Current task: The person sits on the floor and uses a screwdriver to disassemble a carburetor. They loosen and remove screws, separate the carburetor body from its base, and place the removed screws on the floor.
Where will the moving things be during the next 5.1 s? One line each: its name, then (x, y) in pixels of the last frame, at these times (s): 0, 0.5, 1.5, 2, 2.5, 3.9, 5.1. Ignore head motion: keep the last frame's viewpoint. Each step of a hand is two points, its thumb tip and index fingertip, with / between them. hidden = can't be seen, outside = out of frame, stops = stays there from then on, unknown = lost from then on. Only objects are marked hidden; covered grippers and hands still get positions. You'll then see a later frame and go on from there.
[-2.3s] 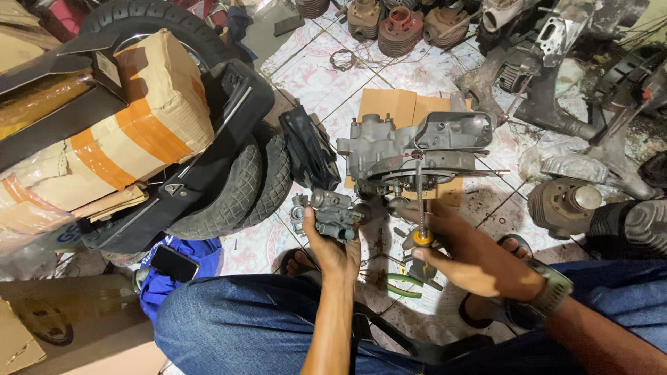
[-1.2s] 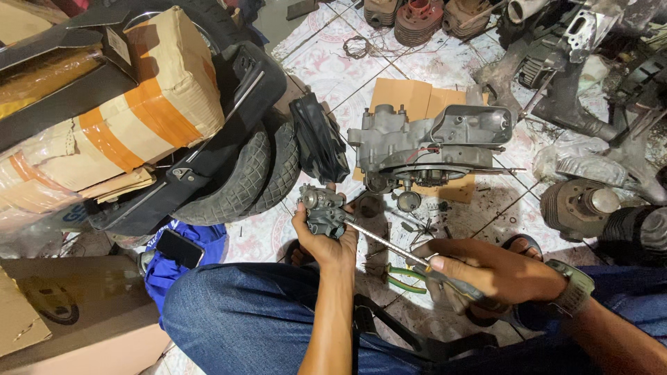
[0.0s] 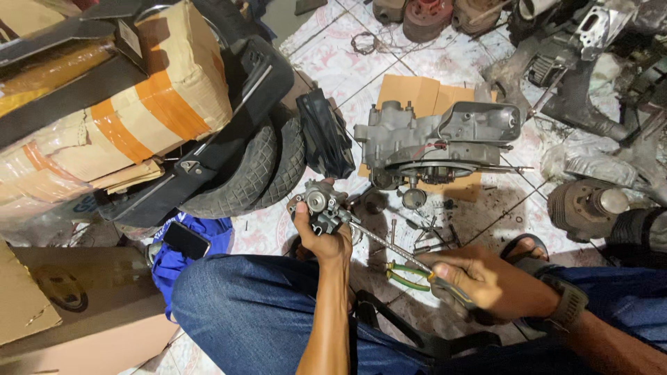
grey metal carburetor: (322, 207) (324, 207) (342, 208) (346, 207) (348, 208) (371, 212) (372, 213)
long screwdriver with yellow and black handle: (422, 267) (416, 255) (422, 241) (424, 240) (426, 237) (415, 229) (412, 228)
left hand: (299, 206)/(323, 184) (306, 205)/(312, 196) (321, 207)/(316, 203) (331, 204)/(324, 197) (333, 203)/(325, 197) (350, 204)/(347, 204) (357, 209)/(354, 211)
right hand: (436, 268)/(412, 265) (424, 273)/(423, 255) (431, 246)/(443, 237) (431, 244)/(439, 241) (433, 241)/(428, 243) (410, 236)/(411, 226) (408, 235)/(412, 225)

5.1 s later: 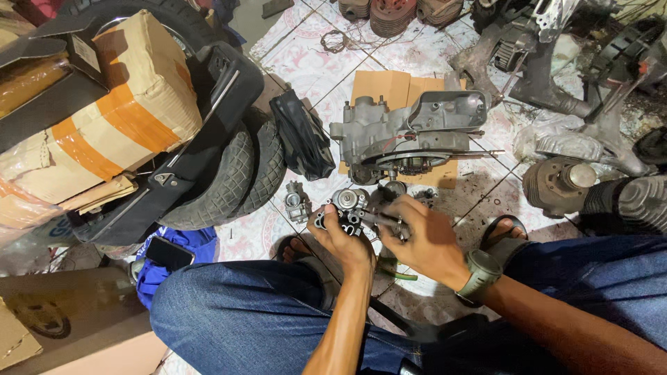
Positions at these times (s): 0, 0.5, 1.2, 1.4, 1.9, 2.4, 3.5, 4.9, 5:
left hand: (330, 206)/(328, 209) (332, 204)/(329, 206) (325, 204)/(321, 202) (324, 207)/(320, 204) (322, 209)/(322, 207) (313, 212)/(325, 209) stops

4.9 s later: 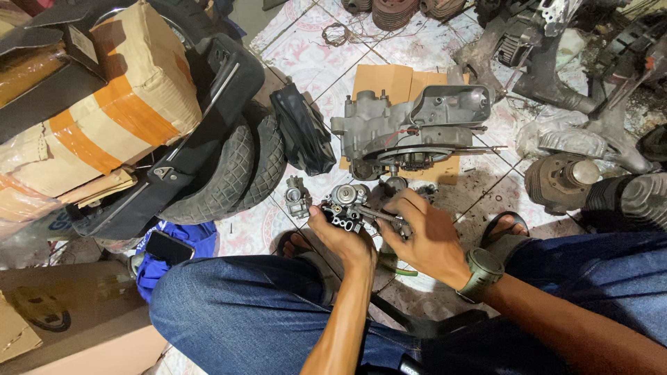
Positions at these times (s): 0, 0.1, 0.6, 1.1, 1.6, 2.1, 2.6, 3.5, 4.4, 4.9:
grey metal carburetor: (345, 205) (345, 205) (345, 205) (345, 205) (344, 205) (344, 205) (344, 206) (343, 205) (335, 204) (308, 202)
long screwdriver with yellow and black handle: (382, 215) (383, 215) (383, 215) (383, 215) (382, 215) (383, 215) (382, 215) (382, 215) (403, 212) (421, 202)
left hand: (314, 205)/(323, 197) (313, 204)/(322, 197) (313, 205)/(325, 199) (315, 205)/(326, 197) (313, 205)/(323, 199) (315, 205)/(323, 198) (314, 206)/(321, 198) (314, 205)/(322, 197) (303, 201)/(310, 187) (277, 205)/(287, 191)
right hand: (380, 223)/(387, 212) (380, 222)/(387, 212) (379, 223)/(383, 213) (380, 221)/(384, 214) (379, 223)/(384, 212) (379, 226)/(386, 211) (381, 227)/(385, 210) (384, 227)/(386, 212) (379, 222)/(390, 215) (417, 215)/(419, 204)

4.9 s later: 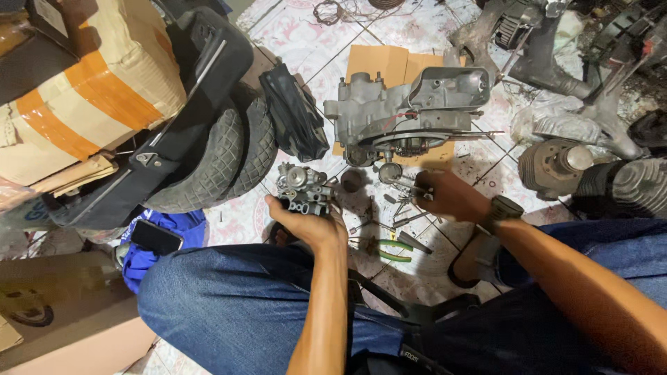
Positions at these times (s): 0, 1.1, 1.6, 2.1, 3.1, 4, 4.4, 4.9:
grey metal carburetor: (304, 191) (298, 190) (299, 190) (300, 192) (323, 186) (326, 190) (299, 196) (290, 191)
left hand: (272, 194)/(282, 179) (261, 191)/(272, 180) (261, 190)/(278, 181) (262, 194)/(281, 182) (284, 177)/(305, 174) (286, 183)/(313, 175) (253, 201)/(289, 177) (250, 190)/(279, 179)
right hand: (415, 204)/(417, 192) (412, 199)/(412, 185) (413, 198)/(415, 188) (420, 200)/(417, 189) (419, 201)/(423, 195) (428, 222)/(421, 207) (441, 232)/(425, 210) (409, 243)/(404, 231)

